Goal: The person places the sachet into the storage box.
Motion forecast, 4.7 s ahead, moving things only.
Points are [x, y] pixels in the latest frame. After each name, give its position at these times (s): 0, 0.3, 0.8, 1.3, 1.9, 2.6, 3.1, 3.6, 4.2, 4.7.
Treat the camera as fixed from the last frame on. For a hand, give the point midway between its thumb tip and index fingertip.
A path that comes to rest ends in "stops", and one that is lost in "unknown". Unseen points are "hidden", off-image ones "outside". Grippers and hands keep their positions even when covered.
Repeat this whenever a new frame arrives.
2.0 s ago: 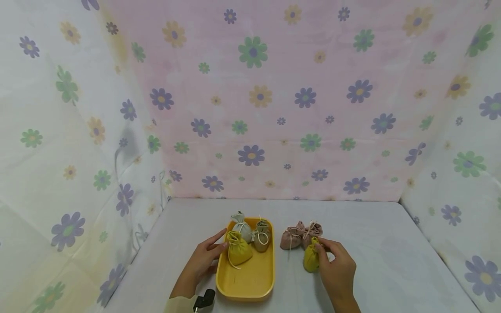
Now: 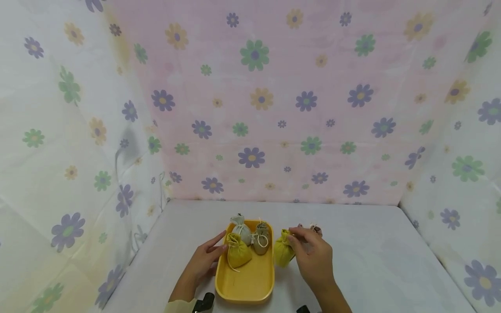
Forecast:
yellow drawstring sachet: [283, 251] [273, 251] [261, 252] [259, 255] [257, 260] stops
right hand: [283, 233] [272, 233] [262, 237] [257, 239] [256, 243] [254, 245] [270, 236] [286, 229] [289, 230] [287, 234]

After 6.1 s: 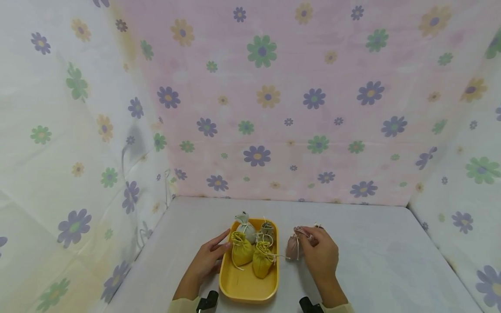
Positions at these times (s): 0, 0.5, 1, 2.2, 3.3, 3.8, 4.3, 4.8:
pink drawstring sachet: [294, 247] [293, 247] [288, 249] [264, 262] [242, 272] [239, 275] [237, 281] [236, 284]
right hand: [295, 230] [293, 227] [286, 230] [261, 243] [236, 256] [230, 260] [225, 268] [224, 270]

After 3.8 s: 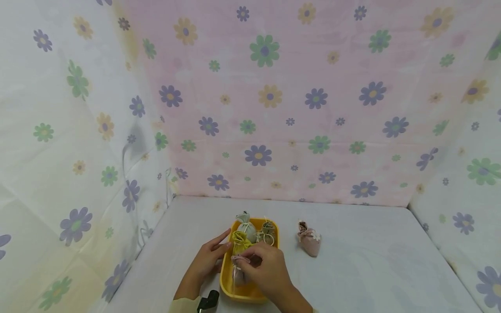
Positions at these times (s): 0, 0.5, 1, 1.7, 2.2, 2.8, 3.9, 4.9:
right hand: [232, 259] [226, 267] [225, 268] [233, 265] [259, 245] [284, 228] [299, 229] [302, 231]

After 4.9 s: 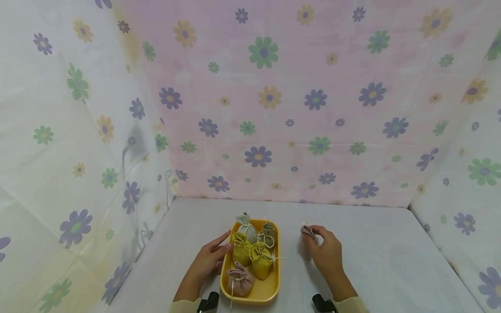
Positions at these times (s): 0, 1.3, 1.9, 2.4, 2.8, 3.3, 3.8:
pink sachet with white flower: [307, 243] [294, 249] [286, 259] [274, 272] [266, 281] [261, 286] [260, 287]
right hand: [302, 232] [292, 231] [281, 237] [265, 248] [258, 257] [254, 263] [253, 267]

